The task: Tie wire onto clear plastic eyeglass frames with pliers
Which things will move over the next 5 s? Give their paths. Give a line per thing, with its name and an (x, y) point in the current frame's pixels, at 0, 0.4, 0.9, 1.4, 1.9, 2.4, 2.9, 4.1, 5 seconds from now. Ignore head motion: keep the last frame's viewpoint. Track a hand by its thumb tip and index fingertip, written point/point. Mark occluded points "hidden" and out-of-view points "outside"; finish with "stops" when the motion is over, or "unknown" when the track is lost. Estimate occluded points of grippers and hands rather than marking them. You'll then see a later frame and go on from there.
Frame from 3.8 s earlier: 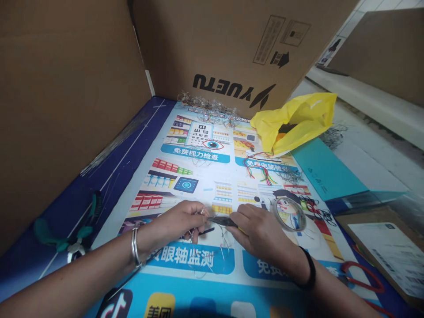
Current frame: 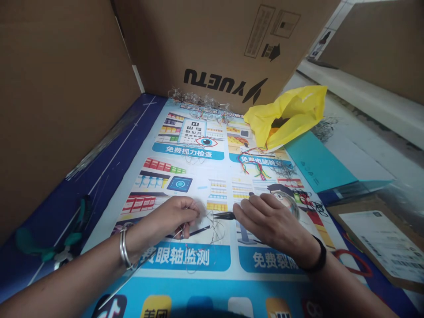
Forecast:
left hand: (200, 215)/(200, 218) (201, 214)/(200, 218) (201, 213)/(200, 215) (207, 221)/(209, 207) (212, 218)/(210, 221) (208, 214)/(209, 224) (208, 211)/(209, 222) (208, 216)/(207, 228) (207, 211)/(208, 221)
right hand: (245, 213)/(236, 210) (243, 213)/(236, 209) (237, 215)/(238, 212) (237, 214)/(239, 213) (233, 217)/(232, 214) (233, 216)/(235, 215) (230, 217)/(232, 217) (231, 223)/(234, 222) (230, 218)/(230, 214)

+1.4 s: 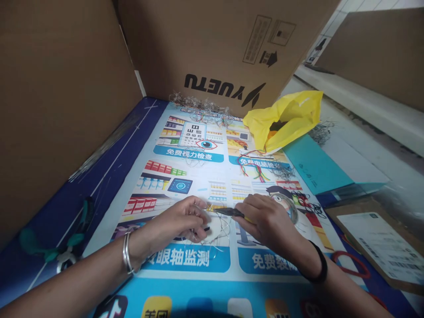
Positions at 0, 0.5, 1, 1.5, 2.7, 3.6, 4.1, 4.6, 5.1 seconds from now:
left hand: (207, 222)/(209, 209) (211, 220)/(210, 222) (208, 216)/(209, 225) (208, 213)/(209, 223) (208, 218)/(207, 229) (207, 212)/(208, 223) (207, 209)/(209, 217) (208, 209)/(207, 220) (207, 209)/(208, 220)
right hand: (236, 216)/(239, 214) (232, 218)/(232, 215) (232, 218)/(234, 216) (230, 218)/(232, 218) (230, 224)/(234, 224) (230, 219)/(229, 216) (229, 217)/(232, 217) (228, 219)/(232, 218) (228, 219)/(230, 220)

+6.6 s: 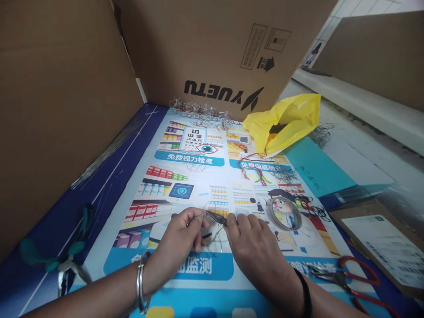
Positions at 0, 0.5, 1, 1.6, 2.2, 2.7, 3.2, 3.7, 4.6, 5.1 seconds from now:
yellow-handled needle-nose pliers: (223, 220) (225, 220) (229, 215) (224, 216) (225, 218) (226, 215) (222, 215) (219, 210) (221, 203) (220, 205)
thin looped silver wire frame: (212, 231) (213, 230) (213, 226) (212, 227) (212, 227) (211, 224) (208, 228) (205, 224) (203, 215) (204, 216)
left hand: (205, 215)/(206, 225) (206, 214)/(207, 225) (205, 211)/(207, 217) (204, 209)/(207, 219) (204, 211)/(206, 221) (204, 208)/(206, 217) (203, 208)/(205, 219) (200, 204)/(203, 214) (198, 197)/(201, 205) (198, 197)/(201, 207)
right hand: (236, 230)/(230, 216) (232, 228)/(230, 221) (232, 222)/(235, 219) (227, 223)/(229, 219) (227, 223)/(231, 222) (228, 221)/(231, 218) (227, 221)/(227, 214) (226, 216)/(227, 219) (223, 208)/(224, 206) (222, 210)/(225, 206)

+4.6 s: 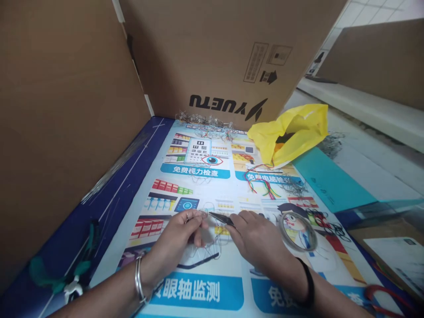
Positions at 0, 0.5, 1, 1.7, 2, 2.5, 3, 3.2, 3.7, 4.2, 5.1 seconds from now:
right hand: (230, 226)/(231, 223) (229, 229)/(232, 223) (231, 229)/(233, 225) (237, 236)/(231, 229) (235, 235)/(230, 229) (229, 230)/(232, 232) (228, 228)/(233, 232) (228, 227)/(233, 231) (229, 229)/(233, 230) (234, 234)/(232, 231) (230, 231)/(231, 231)

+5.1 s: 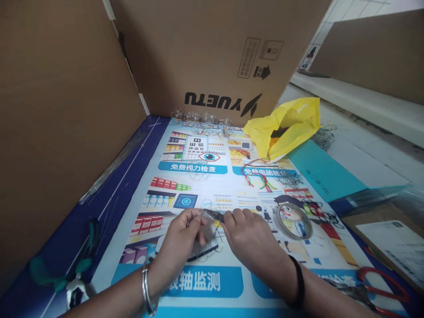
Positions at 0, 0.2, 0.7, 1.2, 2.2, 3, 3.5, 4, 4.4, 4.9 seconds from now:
yellow-handled needle-nose pliers: (221, 217) (221, 218) (222, 216) (222, 216) (223, 216) (223, 215) (224, 215) (230, 211) (233, 204) (230, 203)
thin looped silver wire frame: (208, 231) (208, 231) (208, 230) (208, 230) (207, 229) (206, 227) (207, 228) (202, 219) stops
left hand: (203, 213)/(207, 220) (204, 214)/(206, 220) (203, 214)/(205, 220) (203, 214)/(205, 220) (205, 212)/(206, 221) (204, 211)/(206, 218) (206, 211)/(207, 216) (199, 203)/(195, 194) (194, 204)/(194, 193) (187, 200)/(185, 188)
right hand: (229, 224)/(230, 224) (226, 223)/(229, 224) (226, 223)/(229, 224) (226, 222)/(230, 224) (226, 222)/(231, 224) (226, 221)/(231, 220) (226, 220)/(232, 221) (230, 215)/(236, 215) (233, 209)/(237, 207) (231, 209)/(231, 199)

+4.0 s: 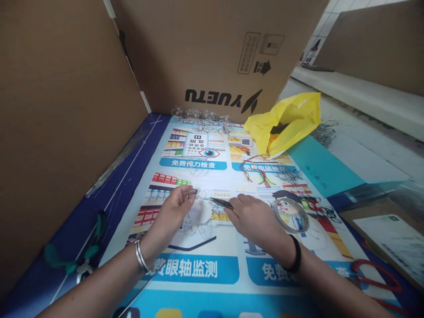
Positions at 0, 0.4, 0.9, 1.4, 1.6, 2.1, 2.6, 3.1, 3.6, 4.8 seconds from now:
thin looped silver wire frame: (201, 211) (199, 212) (199, 213) (199, 213) (197, 214) (196, 213) (194, 212) (196, 211) (188, 214) (192, 208)
left hand: (198, 196)/(195, 188) (193, 197)/(193, 187) (186, 193)/(185, 182) (171, 209)/(178, 203) (176, 216)/(184, 206) (181, 215)/(186, 207) (176, 211)/(181, 196) (178, 202)/(177, 202) (176, 204)/(178, 203) (178, 203)/(181, 197)
right hand: (228, 208)/(234, 209) (231, 203)/(235, 201) (229, 203)/(230, 193) (228, 207)/(226, 203) (224, 210)/(223, 206) (219, 212)/(216, 204) (217, 220)/(215, 199) (212, 209)/(210, 209) (195, 205)/(197, 207) (204, 193)/(199, 190)

